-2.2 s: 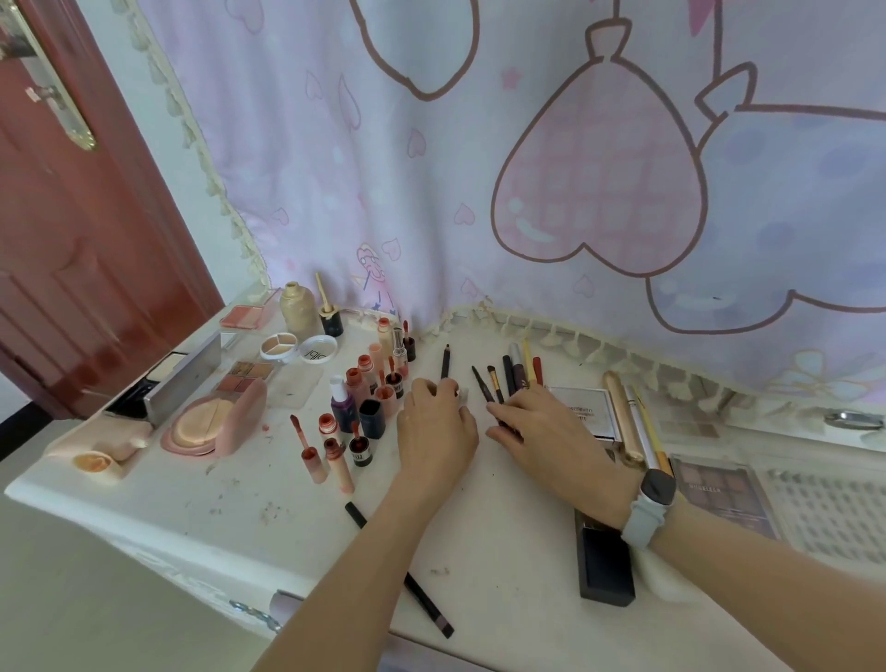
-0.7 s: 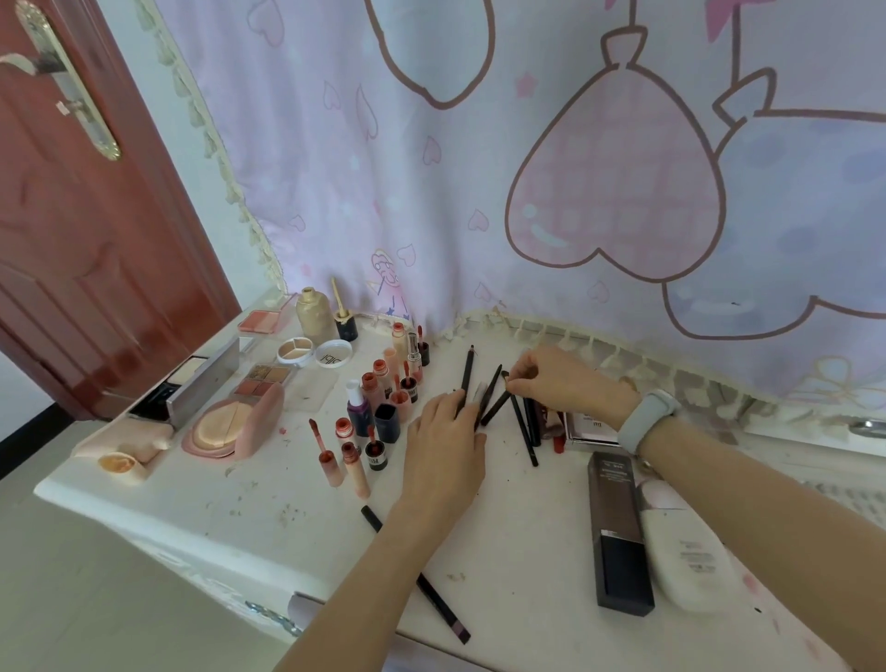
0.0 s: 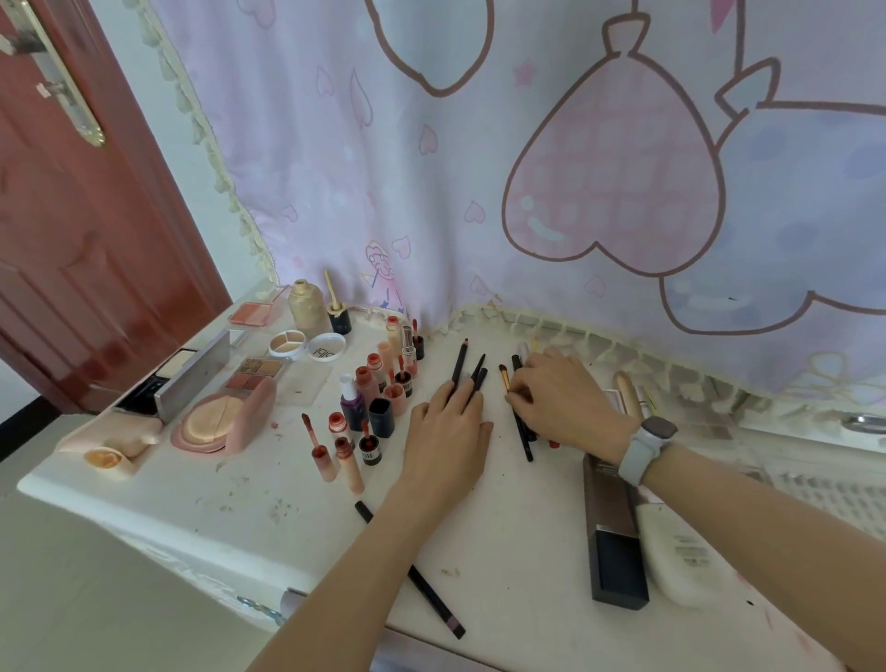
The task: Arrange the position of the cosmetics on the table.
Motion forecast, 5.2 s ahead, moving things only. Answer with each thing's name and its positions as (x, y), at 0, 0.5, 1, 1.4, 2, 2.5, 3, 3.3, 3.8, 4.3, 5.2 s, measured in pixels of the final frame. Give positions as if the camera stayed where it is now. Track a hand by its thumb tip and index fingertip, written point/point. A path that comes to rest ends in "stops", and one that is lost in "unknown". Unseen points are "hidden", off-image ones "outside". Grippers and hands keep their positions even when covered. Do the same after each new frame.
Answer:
thin black and gold brush: (518, 416) (508, 430) (496, 539) (456, 543) (435, 569) stops
black pen with mauve band: (414, 574) (414, 574) (429, 581) (414, 591) (411, 519) (507, 432) (531, 400) (516, 384) (529, 374) (486, 392) (498, 372)
black pen cap: (364, 513) (364, 513) hidden hidden hidden (480, 440) (490, 419) (489, 396) (460, 411) (435, 424) (507, 396)
left hand: (488, 414)/(482, 382) (460, 458)/(467, 436) (433, 595)/(461, 546) (408, 595)/(424, 589) (401, 519)/(417, 526) (478, 448)/(493, 457) (508, 410)/(525, 417) (495, 395)/(498, 405) (430, 438)/(435, 379) (439, 422)/(435, 410) (509, 389)/(485, 393)
right hand: (504, 386)/(511, 388) (502, 392)/(522, 408) (484, 489)/(510, 500) (456, 495)/(485, 512) (418, 453)/(438, 511) (524, 368)/(545, 417) (553, 344)/(567, 393) (528, 346)/(524, 365) (525, 374)/(527, 373) (482, 406)/(472, 386) (534, 367)/(523, 367)

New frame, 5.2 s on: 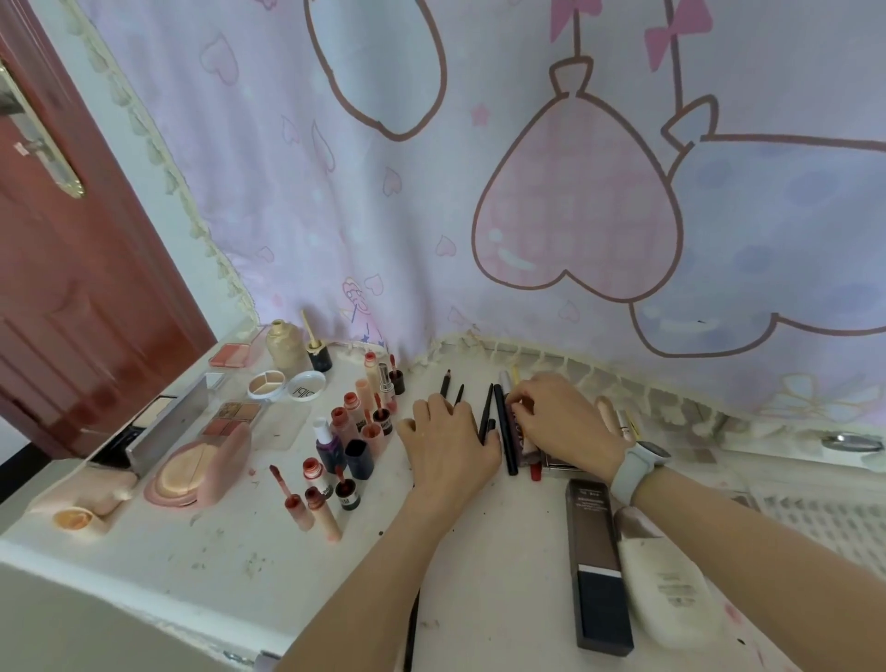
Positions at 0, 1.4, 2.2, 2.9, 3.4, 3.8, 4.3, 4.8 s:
black pen cap: (490, 427) hidden hidden (467, 438) stops
thick black eyeliner pen: (505, 430) (501, 393) (492, 422) (501, 417) (487, 410) stops
short thick black cap: hidden (471, 440) (455, 474) (424, 474) (466, 441) (494, 418) (490, 429) (490, 429)
dark red lip gloss tube: (511, 434) (511, 434) (511, 434) (511, 434) (511, 434) (511, 434) (511, 434) (511, 388)
lip gloss wand with silver cap: hidden hidden hidden hidden (505, 382) (505, 382) (514, 368) (524, 352)
left hand: (490, 420)/(466, 425) (484, 430)/(500, 429) (485, 443)/(505, 440) (432, 461)/(413, 423) (477, 421)/(469, 416) (497, 411)/(488, 414) (478, 408)/(469, 397) (503, 404)/(488, 373)
right hand: (514, 396)/(504, 397) (497, 383)/(495, 397) (487, 392)/(480, 406) (489, 430)/(499, 422) (540, 396)/(528, 398) (544, 396)/(532, 399) (491, 372)/(503, 378) (520, 325)/(524, 341)

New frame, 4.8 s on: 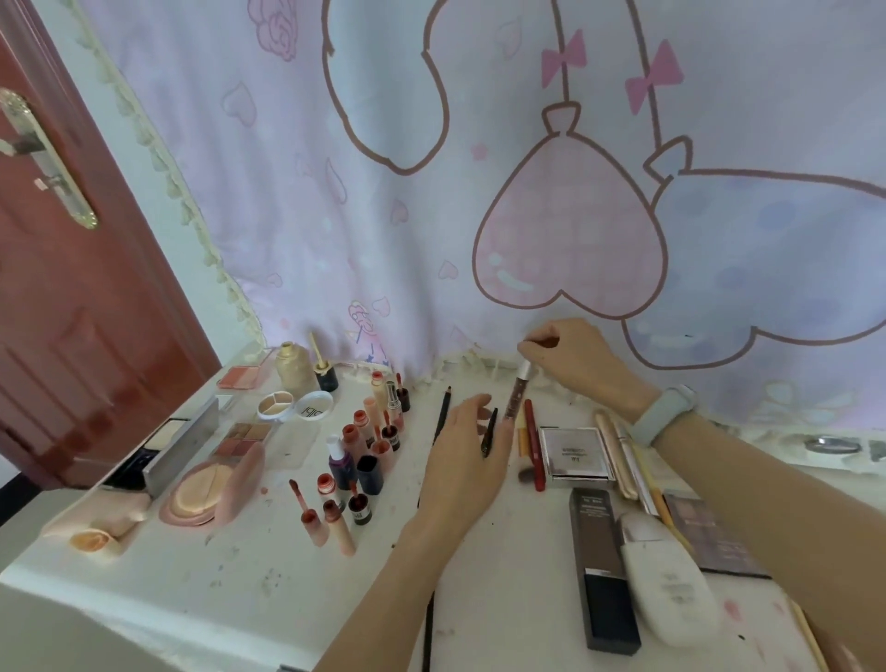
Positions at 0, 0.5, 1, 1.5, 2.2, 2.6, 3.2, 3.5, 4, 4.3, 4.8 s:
dark red lip gloss tube: (515, 402) (493, 464) (290, 647) outside (119, 641) (174, 609) (220, 566) (213, 575) (235, 560) (253, 542) (259, 537)
lip gloss wand with silver cap: (526, 367) (516, 425) (371, 560) (258, 639) (301, 580) (248, 642) (263, 572) (267, 561) (274, 556) (275, 550) (279, 547)
left hand: (508, 417)/(493, 388) (488, 451)/(498, 442) (319, 592)/(355, 579) outside/(232, 629) (133, 661)/(159, 620) (192, 617)/(190, 621) (234, 570)/(237, 570) (210, 607)/(223, 569) (234, 600)/(247, 541) (248, 578)/(253, 530) (247, 569)/(258, 523)
right hand: (521, 342)/(525, 357) (520, 388)/(523, 402) (390, 534)/(344, 507) (261, 587)/(239, 619) (327, 612)/(299, 600) outside/(242, 660) (245, 635)/(252, 622) (259, 609)/(258, 599) (244, 602)/(267, 588) (257, 592)/(268, 590) (265, 599)/(266, 589)

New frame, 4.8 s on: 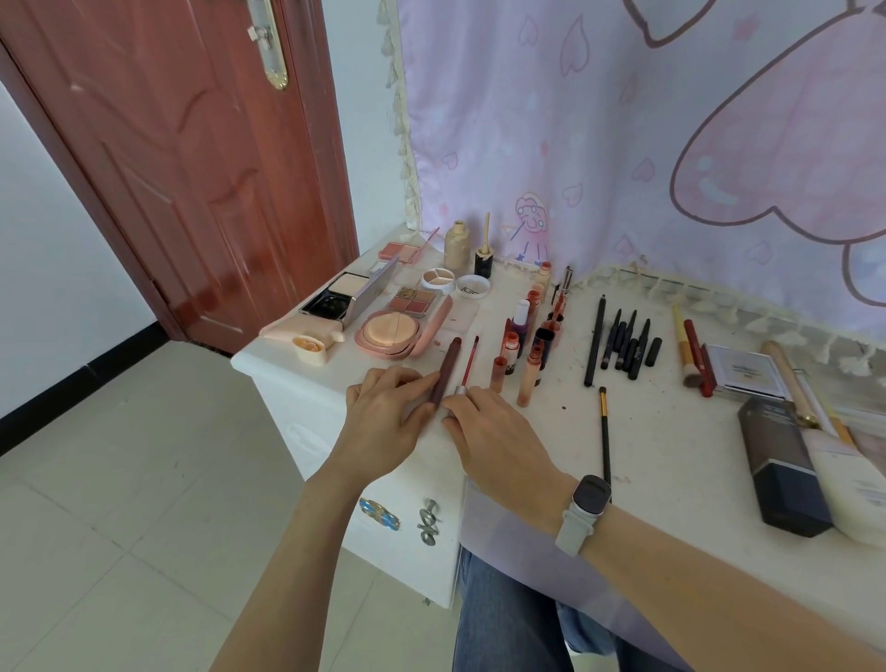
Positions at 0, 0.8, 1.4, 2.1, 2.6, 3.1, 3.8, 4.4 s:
yellow-handled makeup brush: (685, 349) (685, 349) (685, 349) (685, 349) (685, 349) (697, 363) (722, 451) (658, 461)
left hand: (427, 398)/(436, 365) (430, 395)/(437, 365) (431, 395)/(437, 366) (670, 412)/(676, 382) (709, 441)/(696, 409) (711, 443)/(702, 407) (582, 417)/(593, 398) (652, 450)/(639, 405)
right hand: (451, 421)/(450, 414) (449, 415)/(446, 403) (457, 424)/(458, 411) (724, 380)/(703, 370) (678, 315)/(686, 324) (680, 316)/(678, 300) (687, 473)/(674, 466) (703, 341)/(690, 335)

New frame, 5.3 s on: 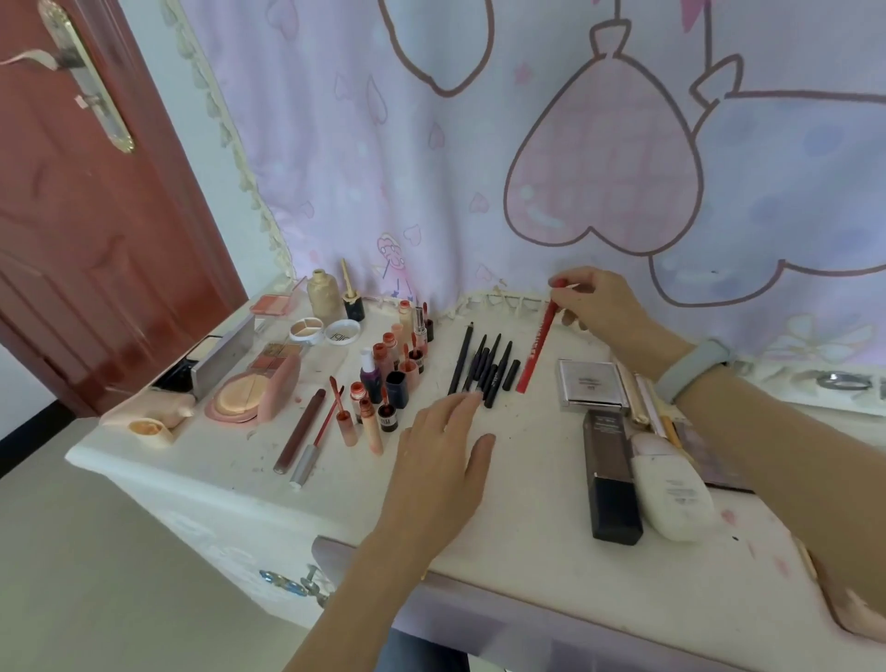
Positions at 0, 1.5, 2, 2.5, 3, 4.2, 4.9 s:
red liner pen: (540, 337) (569, 353) (578, 315) (523, 355) hidden (529, 379) (529, 379)
red pen cap: (525, 380) (536, 377) (485, 385) (440, 391) hidden (556, 387) (556, 387)
square silver powder compact: (591, 384) (591, 384) (591, 384) (591, 384) (589, 383) (561, 323) (540, 347)
left hand: (490, 426)/(482, 379) (533, 374)/(543, 374) (480, 392)/(470, 350) (453, 383)/(449, 367) (541, 363)/(534, 356) (518, 324)/(541, 317) (516, 315)/(534, 317)
right hand: (553, 294)/(545, 285) (566, 326)/(567, 339) (597, 306)/(579, 312) (508, 382)/(518, 384) (578, 382)/(569, 355) (579, 313)/(564, 293) (555, 358)/(536, 339)

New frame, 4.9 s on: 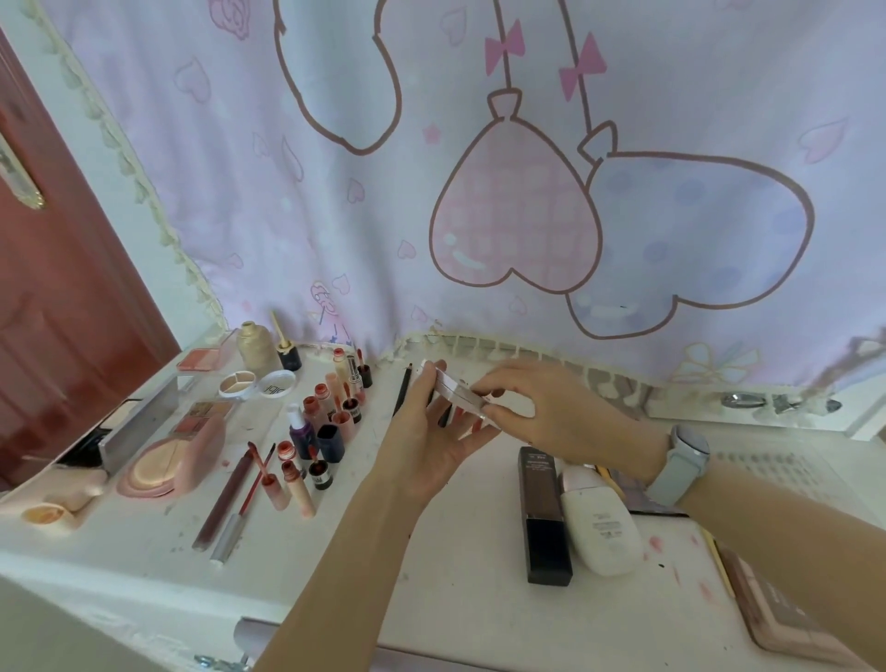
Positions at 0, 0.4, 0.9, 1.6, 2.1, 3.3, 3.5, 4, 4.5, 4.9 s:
square silver powder compact: (461, 395) (472, 395) (467, 401) (444, 444) (460, 518) (452, 547) (454, 545) (459, 543) stops
brown foundation bottle with black cap: (544, 514) (544, 514) (544, 514) (544, 514) (544, 514) (544, 514) (544, 514) (544, 514) (544, 514) (557, 465)
left hand: (440, 362)/(461, 361) (455, 368)/(478, 376) (455, 374)/(476, 384) (429, 415)/(461, 424) (432, 493)/(450, 479) (411, 610)/(443, 562) (450, 578)/(442, 571) (438, 553)/(444, 516) (456, 561)/(468, 519) (446, 491)/(455, 453)
right hand: (479, 403)/(461, 385) (491, 399)/(475, 387) (486, 405)/(470, 390) (465, 446)/(452, 445) (481, 475)/(464, 463) (494, 493)/(447, 459) (495, 500)/(461, 471) (531, 481)/(503, 427) (538, 585)/(495, 474) (535, 481)/(524, 453)

